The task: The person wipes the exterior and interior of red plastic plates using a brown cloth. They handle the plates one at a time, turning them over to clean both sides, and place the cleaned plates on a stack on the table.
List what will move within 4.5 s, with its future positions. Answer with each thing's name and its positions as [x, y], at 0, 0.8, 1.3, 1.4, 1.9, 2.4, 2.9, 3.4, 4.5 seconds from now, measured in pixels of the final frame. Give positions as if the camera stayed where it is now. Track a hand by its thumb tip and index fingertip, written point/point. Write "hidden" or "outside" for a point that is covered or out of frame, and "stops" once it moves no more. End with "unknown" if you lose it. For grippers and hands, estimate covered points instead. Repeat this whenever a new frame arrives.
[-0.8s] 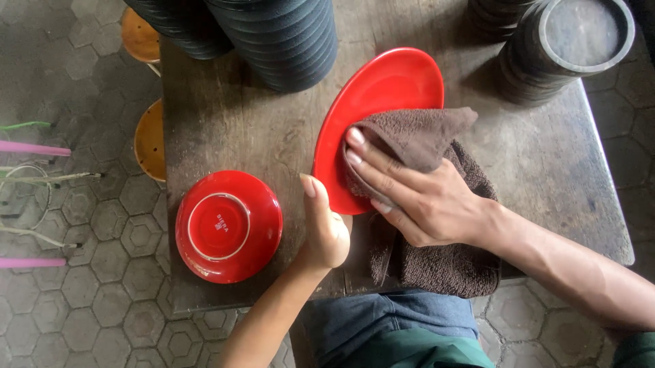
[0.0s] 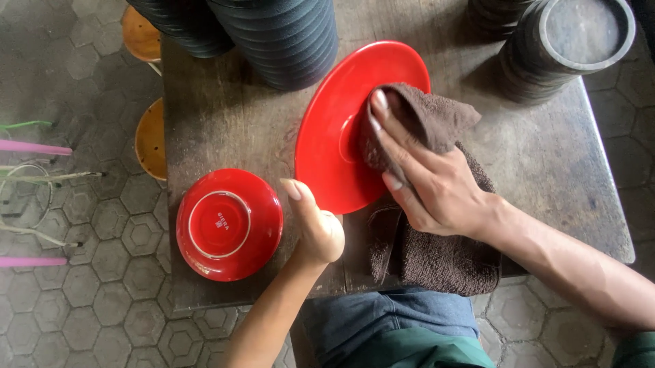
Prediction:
red plate: [358, 127] [301, 111] [306, 113] [321, 116] [353, 120] [364, 152] [377, 153] [378, 157] [351, 135]
brown cloth: [435, 143] [417, 147] [432, 151] [427, 171] [431, 173] [438, 186] [456, 174] [445, 145] [442, 201]
left hand: [300, 186]/[311, 166] [222, 169]/[253, 110] [227, 169]/[218, 145] [242, 165]/[246, 139] [254, 158]/[308, 109] [312, 162]/[350, 167] [332, 169]/[355, 136] [355, 186]/[363, 145] [282, 167]/[308, 121]
right hand: [388, 174]/[377, 121] [360, 218]/[333, 178] [362, 212]/[333, 172] [357, 227]/[324, 192] [356, 228]/[323, 188] [394, 158]/[394, 101] [519, 74]/[510, 94] [482, 186]/[464, 150] [434, 100]/[412, 96]

